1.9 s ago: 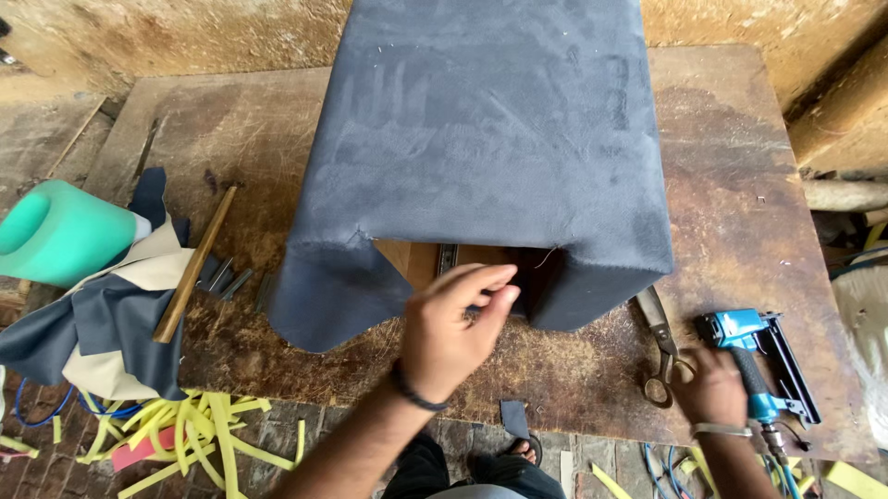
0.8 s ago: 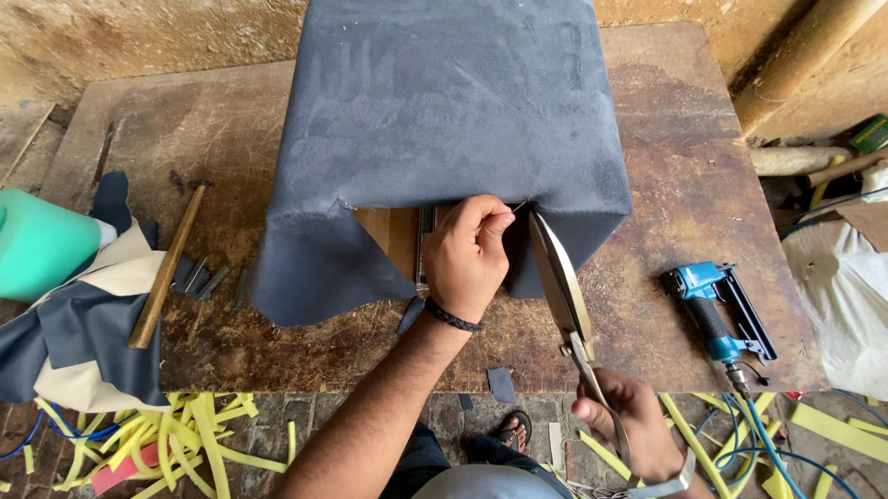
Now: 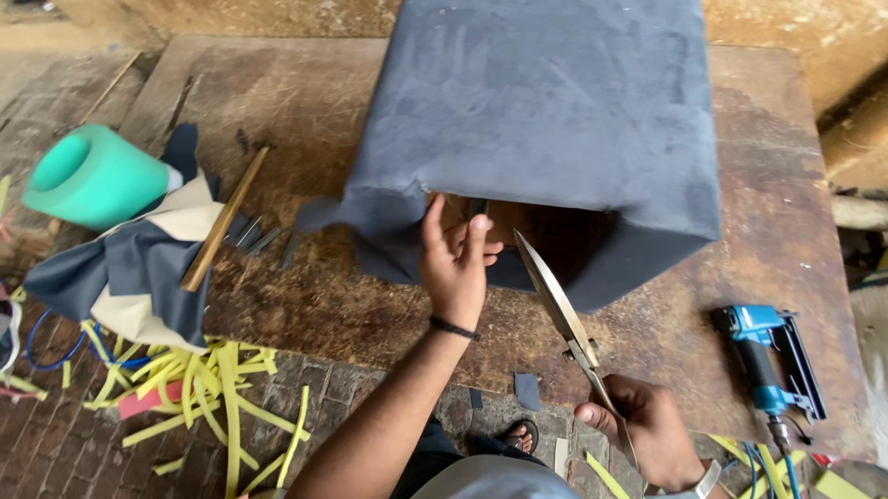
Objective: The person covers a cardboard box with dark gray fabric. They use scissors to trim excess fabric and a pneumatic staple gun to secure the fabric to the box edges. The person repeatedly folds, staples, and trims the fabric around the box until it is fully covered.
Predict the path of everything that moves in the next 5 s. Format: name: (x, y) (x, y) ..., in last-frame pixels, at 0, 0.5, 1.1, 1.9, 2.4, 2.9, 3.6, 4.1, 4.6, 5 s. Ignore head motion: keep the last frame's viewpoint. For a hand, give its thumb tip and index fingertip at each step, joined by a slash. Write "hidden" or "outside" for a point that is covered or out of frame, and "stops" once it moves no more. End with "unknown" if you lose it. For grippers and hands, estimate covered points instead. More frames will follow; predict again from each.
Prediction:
box covered in dark gray fabric: (541, 139) (541, 139) (541, 139) (541, 139) (536, 118) (519, 135) (492, 204) (493, 164) (488, 165) (477, 154)
large metal scissors: (580, 349) (550, 294) (533, 292) (696, 328) (680, 311) (666, 303) (637, 286) stops
blue pneumatic staple gun: (767, 358) (767, 358) (767, 358) (767, 358) (767, 358) (767, 358) (767, 358) (755, 338) (785, 356) (620, 322)
left hand: (478, 224)/(445, 201) (432, 232)/(445, 238) (431, 227)/(442, 233) (402, 213)/(346, 166) (429, 215)/(344, 143) (408, 77)/outside (373, 87)/(332, 84) (418, 145)/(409, 121) (417, 136)/(410, 120) (432, 125)/(425, 110)
right hand: (579, 415)/(594, 422) (560, 358)/(583, 356) (538, 348)/(557, 352) (646, 352)/(652, 365) (613, 347)/(663, 321) (591, 230)/(686, 202) (753, 192)/(766, 182) (711, 354)/(767, 345) (752, 363)/(782, 371) (602, 389)/(634, 395)

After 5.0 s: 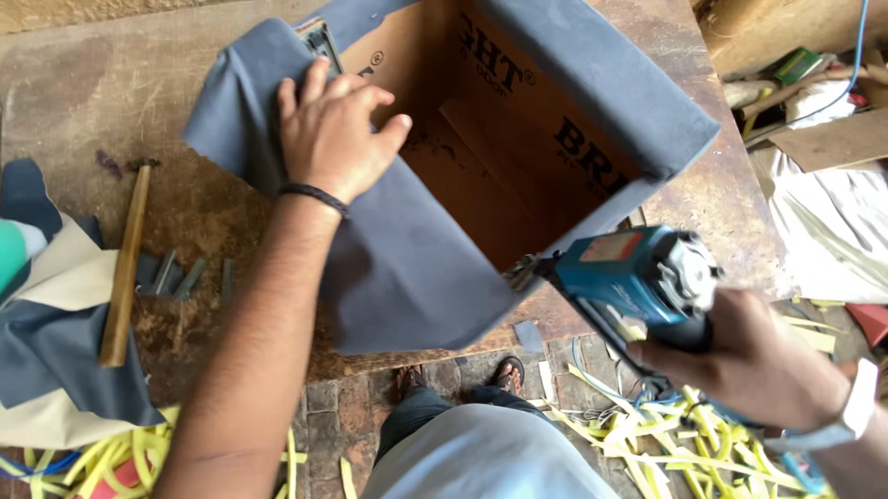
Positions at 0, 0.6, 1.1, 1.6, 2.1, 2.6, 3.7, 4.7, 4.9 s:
box covered in dark gray fabric: (465, 146) (446, 141) (452, 140) (453, 137) (457, 138) (483, 165) (577, 212) (508, 215) (513, 216)
blue pneumatic staple gun: (645, 291) (641, 273) (675, 276) (630, 290) (684, 305) (689, 277) (734, 181) (864, 351) (864, 351)
left hand: (403, 120)/(386, 100) (404, 111)/(387, 95) (405, 106)/(387, 92) (409, 107)/(389, 91) (414, 112)/(394, 97) (404, 123)/(376, 142) (491, 270)/(437, 248) (663, 257)/(653, 202) (675, 291)/(696, 224)
right hand: (650, 361)/(676, 357) (656, 343)/(700, 358) (657, 342)/(665, 319) (633, 364)/(668, 367) (646, 360)/(669, 329) (619, 292)/(647, 291) (694, 190)/(715, 192) (684, 334)/(661, 325) (663, 330)/(652, 325)

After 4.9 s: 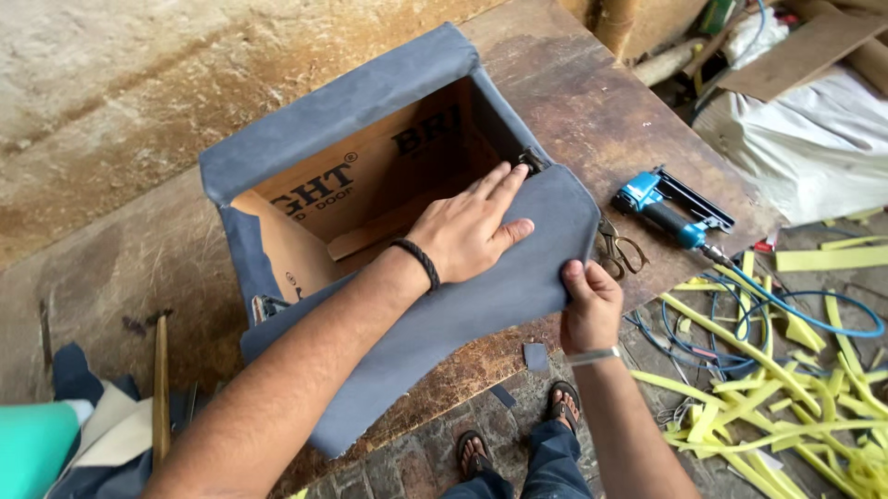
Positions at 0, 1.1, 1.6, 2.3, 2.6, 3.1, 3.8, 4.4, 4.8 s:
box covered in dark gray fabric: (395, 229) (443, 191) (440, 183) (441, 182) (438, 198) (436, 225) (417, 224) (425, 215) (438, 216)
blue pneumatic staple gun: (669, 208) (675, 183) (685, 207) (637, 204) (661, 204) (653, 219) stops
left hand: (525, 226)/(522, 168) (564, 196)/(593, 156) (554, 195)/(588, 156) (561, 202)/(597, 152) (570, 166)/(552, 85) (363, 367)/(383, 318) (379, 372)/(395, 341) (411, 345)/(327, 325) (402, 363)/(320, 340)
right hand: (574, 263)/(564, 263) (661, 215)/(667, 182) (627, 263)/(622, 232) (623, 249)/(619, 232) (634, 218)/(641, 189) (437, 358)/(406, 390) (419, 349)/(414, 366) (518, 294)/(512, 284) (639, 245)/(662, 204)

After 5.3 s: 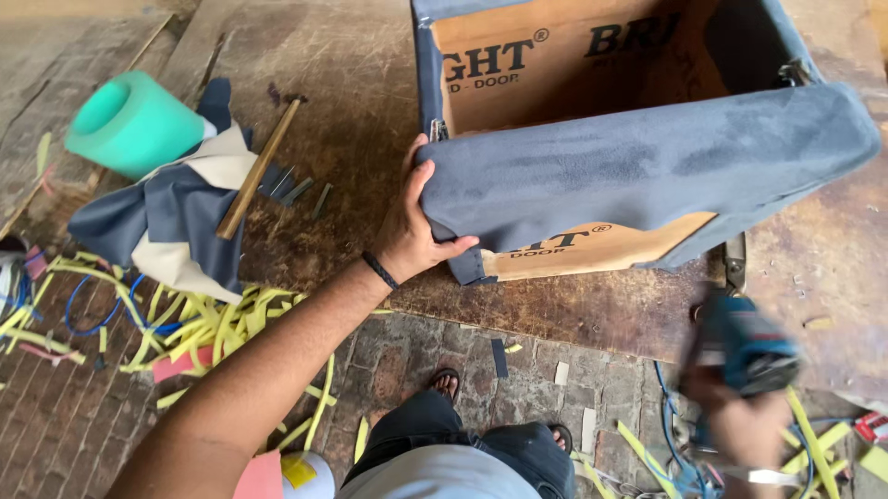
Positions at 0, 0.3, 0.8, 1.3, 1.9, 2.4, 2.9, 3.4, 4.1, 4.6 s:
box covered in dark gray fabric: (624, 132) (616, 139) (599, 135) (599, 142) (592, 134) (617, 116) (620, 127) (620, 122) (611, 123) (604, 135)
blue pneumatic staple gun: (742, 353) (520, 298) (486, 292) (496, 293) (532, 292) (770, 274) (699, 296) (661, 285) (659, 292) (583, 295)
left hand: (477, 246)/(429, 162) (479, 233)/(431, 150) (478, 228)/(433, 150) (429, 186)/(454, 141) (612, 193)/(703, 168) (596, 212)/(700, 180) (589, 216)/(701, 181) (585, 208)/(702, 178) (621, 163)/(630, 99) (618, 165)/(632, 113)
right hand: (701, 388)/(717, 353) (505, 322)/(510, 323) (478, 314)/(490, 304) (482, 315)/(494, 309) (504, 319)/(518, 300) (703, 291)/(718, 259) (642, 301)/(675, 265) (611, 305)/(627, 277) (612, 300)/(621, 277) (540, 319)/(549, 294)

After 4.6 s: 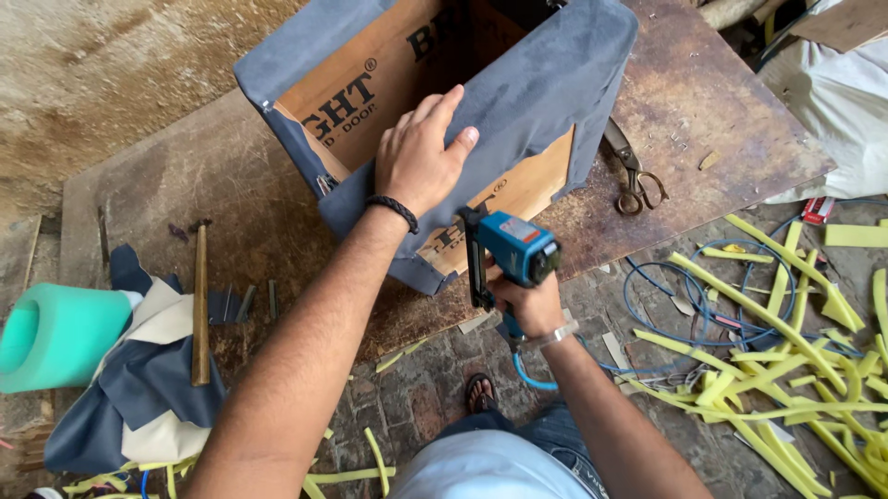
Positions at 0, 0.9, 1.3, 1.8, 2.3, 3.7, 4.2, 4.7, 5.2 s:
box covered in dark gray fabric: (444, 118) (440, 109) (460, 87) (472, 75) (472, 85) (417, 94) (434, 94) stops
large metal scissors: (630, 166) (630, 166) (630, 166) (630, 166) (630, 166) (623, 221) (570, 156) (599, 282) (634, 147)
blue pneumatic staple gun: (509, 252) (601, 180) (607, 174) (637, 273) (582, 181) (711, 142) stops
left hand: (472, 134)/(459, 88) (470, 129)/(460, 85) (466, 126)/(458, 85) (468, 119)/(462, 81) (472, 115)/(452, 81) (400, 139)/(374, 112) (396, 128)/(387, 110) (393, 120)/(383, 108) (395, 111)/(381, 120)
right hand: (492, 291)/(488, 267) (575, 216)/(572, 190) (582, 214)/(569, 187) (634, 318)/(637, 309) (570, 225)/(564, 203) (621, 243)/(643, 263) (618, 162)/(619, 164) (630, 307)/(621, 308) (635, 186)/(649, 180)

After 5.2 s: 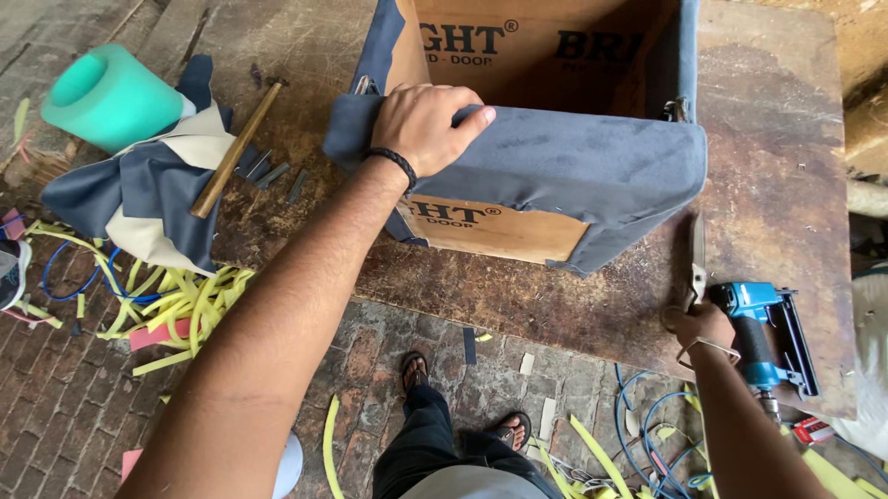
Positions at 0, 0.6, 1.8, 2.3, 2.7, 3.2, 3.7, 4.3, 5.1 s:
box covered in dark gray fabric: (527, 125) (536, 100) (465, 205) (428, 227) (418, 178) (485, 124) (426, 87) (431, 130) (514, 150)
large metal scissors: (697, 277) hidden (668, 258) (668, 258) (668, 258) (668, 258) (668, 258) hidden hidden
left hand: (490, 113)/(475, 111) (494, 124)/(464, 140) (354, 237)/(350, 224) (247, 200)/(271, 181) (244, 109)/(284, 114) (377, 73)/(410, 90) (285, 94)/(329, 94) (323, 33)/(332, 32) (320, 222)/(330, 222)
right hand: (670, 311)/(688, 315) (688, 175)/(725, 136) (725, 222)/(728, 193) (677, 232)/(638, 220) (654, 165)/(647, 104) (420, 90)/outside (236, 85)/(276, 17) (584, 124)/(622, 174) (409, 8)/outside

